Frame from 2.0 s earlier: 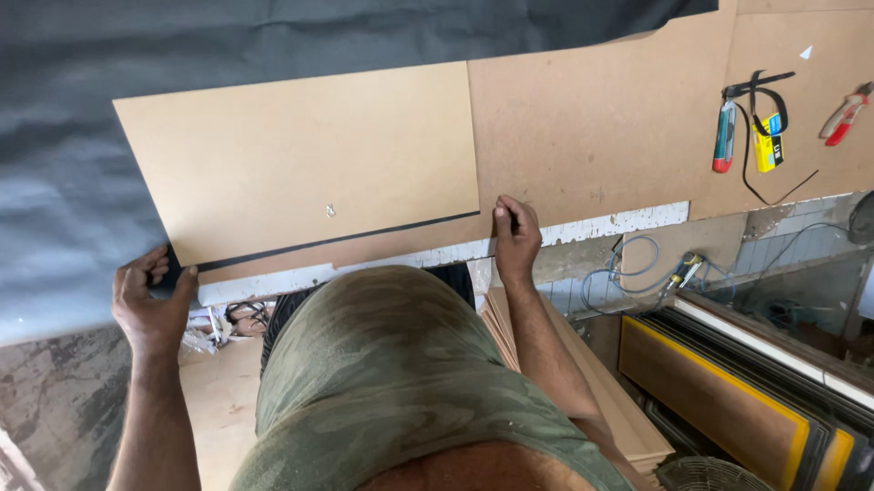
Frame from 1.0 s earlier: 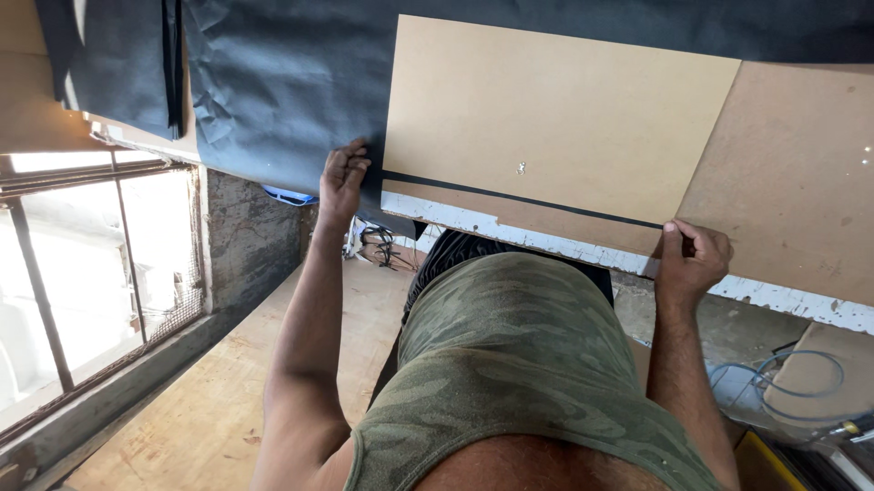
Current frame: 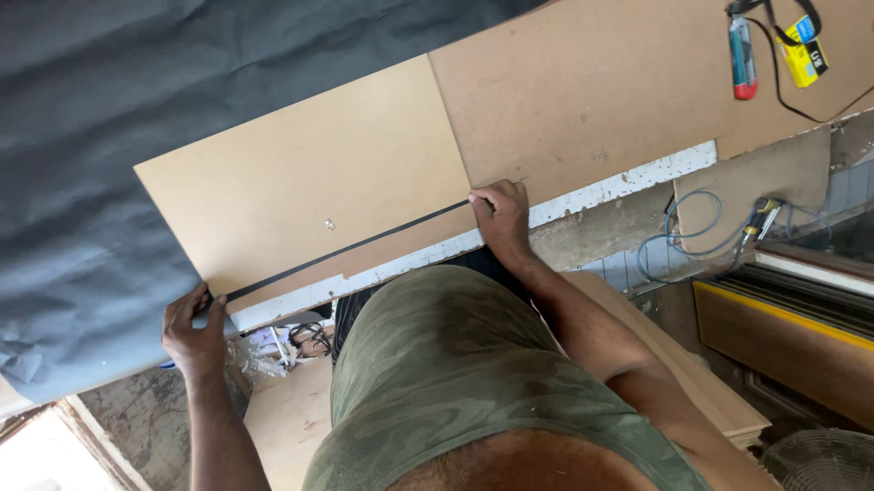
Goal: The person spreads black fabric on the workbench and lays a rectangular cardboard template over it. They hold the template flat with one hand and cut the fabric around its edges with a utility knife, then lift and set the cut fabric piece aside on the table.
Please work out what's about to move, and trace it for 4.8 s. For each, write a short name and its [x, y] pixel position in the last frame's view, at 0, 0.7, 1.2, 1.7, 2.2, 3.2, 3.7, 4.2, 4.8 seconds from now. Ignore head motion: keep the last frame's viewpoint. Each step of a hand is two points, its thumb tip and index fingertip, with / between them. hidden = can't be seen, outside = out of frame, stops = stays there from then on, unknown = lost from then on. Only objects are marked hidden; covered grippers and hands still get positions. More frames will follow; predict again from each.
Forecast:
rectangular tan cardboard template: [317, 177] [296, 179] stops
teal and red utility knife: [742, 57] [735, 45] [402, 66] [131, 149] [146, 143] [364, 60] [461, 27] [460, 37] [448, 256]
left hand: [219, 298]/[201, 285] [284, 333]/[242, 328] [273, 186]/[185, 195] [242, 201]/[188, 179] [241, 201]/[198, 181] [301, 184]/[220, 188] unknown
right hand: [471, 199]/[473, 194] [729, 60]/[744, 36] [394, 69]/[382, 57] [132, 157]/[102, 154] [143, 152]/[117, 153] [358, 69]/[330, 70] [451, 30]/[427, 34] [451, 42]/[427, 25] [435, 254]/[433, 230]

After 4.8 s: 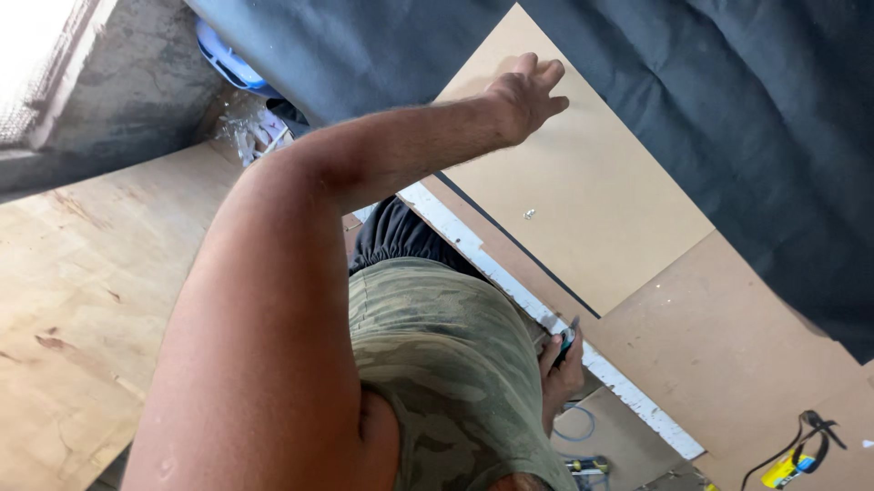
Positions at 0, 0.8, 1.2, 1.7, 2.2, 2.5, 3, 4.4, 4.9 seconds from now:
teal and red utility knife: [564, 346] [463, 302] [480, 63] [496, 21] [491, 30] [459, 63] hidden [576, 318] [573, 310]
left hand: [485, 122]/[540, 113] [499, 113]/[563, 94] [496, 97]/[569, 112] [520, 54]/[532, 82] [521, 53]/[545, 93] [512, 46]/[555, 93] [505, 72]/[556, 121] [546, 207]/[577, 260] [548, 206]/[575, 259]
right hand: [561, 336]/[578, 321] [453, 296]/[475, 283] [437, 75]/[487, 69] [486, 19]/[520, 16] [479, 32]/[515, 27] [455, 56]/[475, 59] [380, 150]/[415, 139] [591, 316]/[604, 338] [583, 310]/[596, 329]

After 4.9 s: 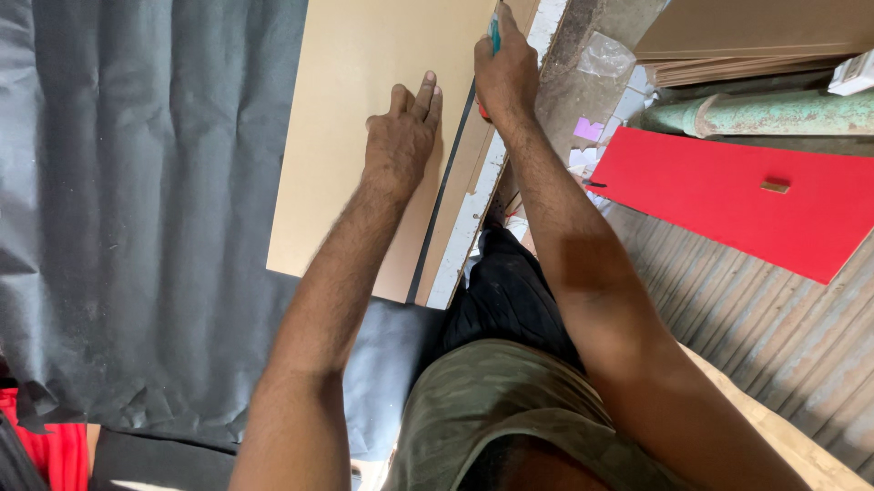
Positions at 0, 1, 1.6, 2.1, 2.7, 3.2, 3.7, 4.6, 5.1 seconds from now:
rectangular tan cardboard template: [380, 109] [380, 109] [380, 109] [380, 109] [380, 109] [380, 109] [353, 161] [353, 146] [355, 215]
teal and red utility knife: [493, 48] [420, 311] [414, 359] [453, 236] [521, 84] outside outside hidden hidden
thin black fabric strip: [455, 147] [455, 147] [455, 147] [452, 154] [470, 100] outside outside hidden hidden
right hand: [486, 38]/outside [404, 309]/[421, 270] [403, 358]/[411, 321] [447, 250]/[458, 218] [536, 81]/[521, 63] outside outside outside outside/[39, 475]

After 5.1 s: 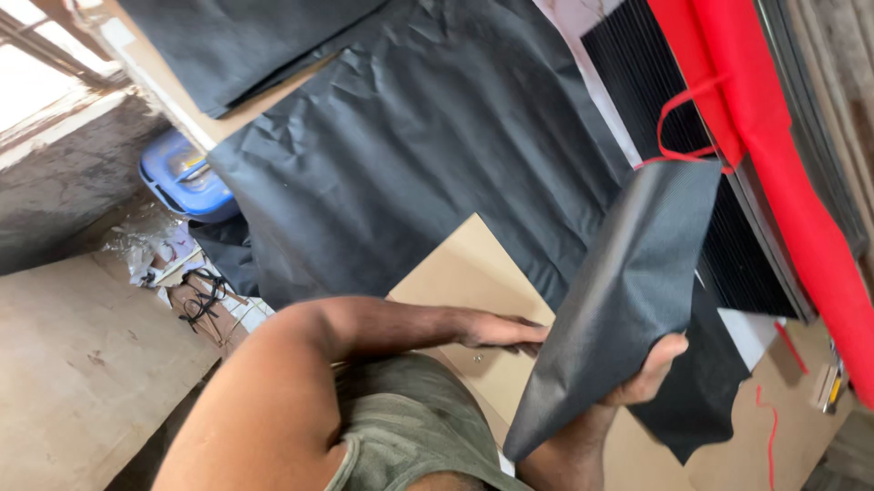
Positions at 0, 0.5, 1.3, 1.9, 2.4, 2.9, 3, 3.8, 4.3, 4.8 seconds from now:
rectangular tan cardboard template: [478, 321] [480, 315] [480, 315] [481, 326] [477, 321] [532, 396] [576, 395] [637, 353] stops
teal and red utility knife: hidden hidden hidden [617, 455] outside outside stops
large black fabric sheet: [437, 157] [437, 157] [437, 157] [437, 157] [437, 157] [437, 157] [437, 157] [761, 384] [747, 384] [680, 422]
rectangular black fabric piece: [621, 293] [469, 20] outside hidden hidden hidden hidden hidden hidden hidden
left hand: [557, 333]/[556, 344] [305, 81]/[301, 71] [229, 71]/[224, 63] [371, 199]/[369, 192] [463, 336]/[458, 299] [515, 368]/[499, 354] [565, 366]/[550, 363] [554, 273]/[545, 266] [541, 268]/[520, 259] [449, 313]/[426, 304]
right hand: [660, 350]/[650, 294] outside outside [546, 396]/[572, 398] outside [611, 490]/outside outside [696, 459]/[699, 463] [682, 461]/[696, 468] outside

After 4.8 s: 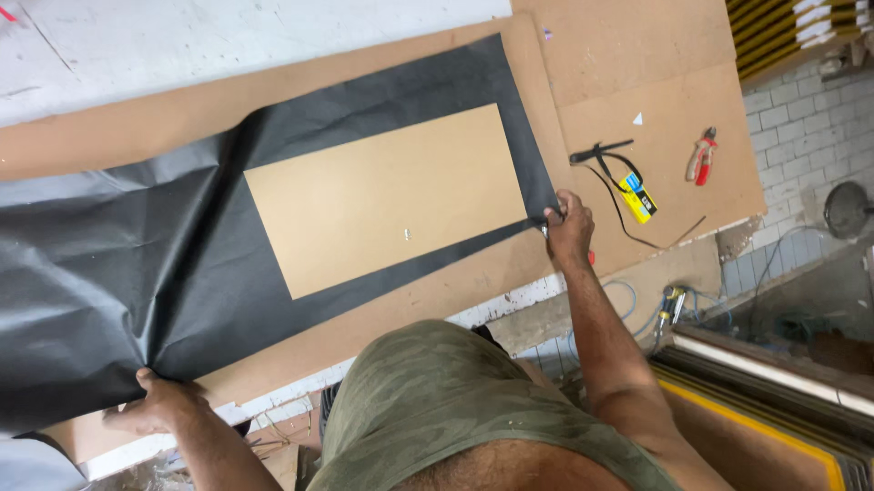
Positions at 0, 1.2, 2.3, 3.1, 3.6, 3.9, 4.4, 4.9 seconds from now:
rectangular tan cardboard template: [389, 198] [393, 203] [439, 183] [403, 190] [377, 192] [380, 194] [400, 212] [406, 208]
teal and red utility knife: [580, 248] [548, 202] [534, 160] [512, 259] [509, 155] [533, 202] [557, 233] [565, 230]
large black fabric sheet: [205, 252] [321, 240] stops
left hand: [142, 373]/[109, 402] [368, 297]/[322, 298] [519, 286]/[526, 297] [476, 299]/[424, 306] [391, 312]/[353, 310] [353, 306]/[320, 293] [345, 314]/[326, 297] [349, 322]/[323, 303]
right hand: [542, 211]/[563, 190] [538, 210]/[543, 191] [514, 162]/[532, 119] [502, 267]/[494, 253] [514, 154]/[508, 128] [532, 208]/[528, 186] [544, 234]/[549, 218] [555, 227]/[562, 220]

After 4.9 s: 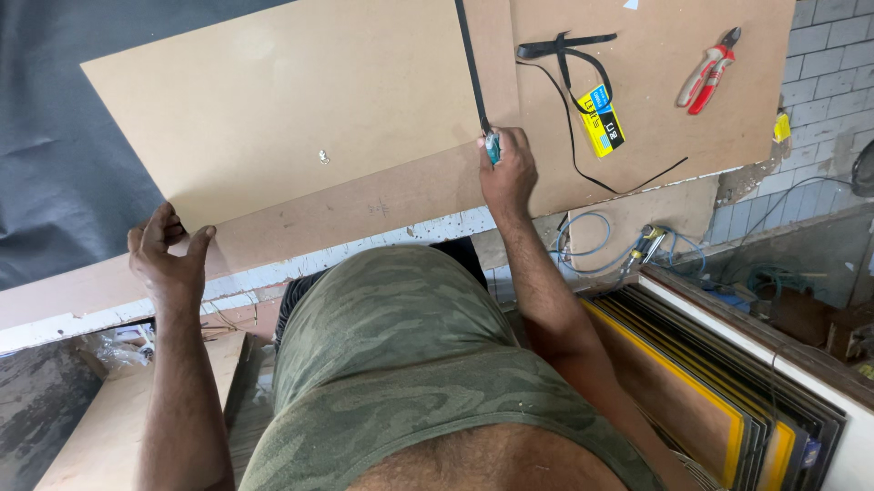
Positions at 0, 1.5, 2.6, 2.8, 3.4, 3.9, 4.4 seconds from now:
rectangular tan cardboard template: [298, 93] [338, 77] [314, 90] [313, 87] [313, 86] [339, 78] [347, 89]
teal and red utility knife: [492, 147] [501, 139] [499, 142] [498, 142] [497, 141] [493, 140] [519, 156]
left hand: [209, 233]/[170, 208] [217, 216]/[180, 188] [219, 222]/[186, 195] [216, 221]/[183, 195] [217, 219]/[183, 193] [212, 215]/[173, 191] [231, 231]/[137, 193]
right hand: [481, 142]/[491, 133] [487, 134]/[494, 127] [488, 138]/[498, 132] [485, 138]/[497, 131] [485, 135]/[497, 129] [479, 134]/[488, 129] [498, 146]/[513, 123]

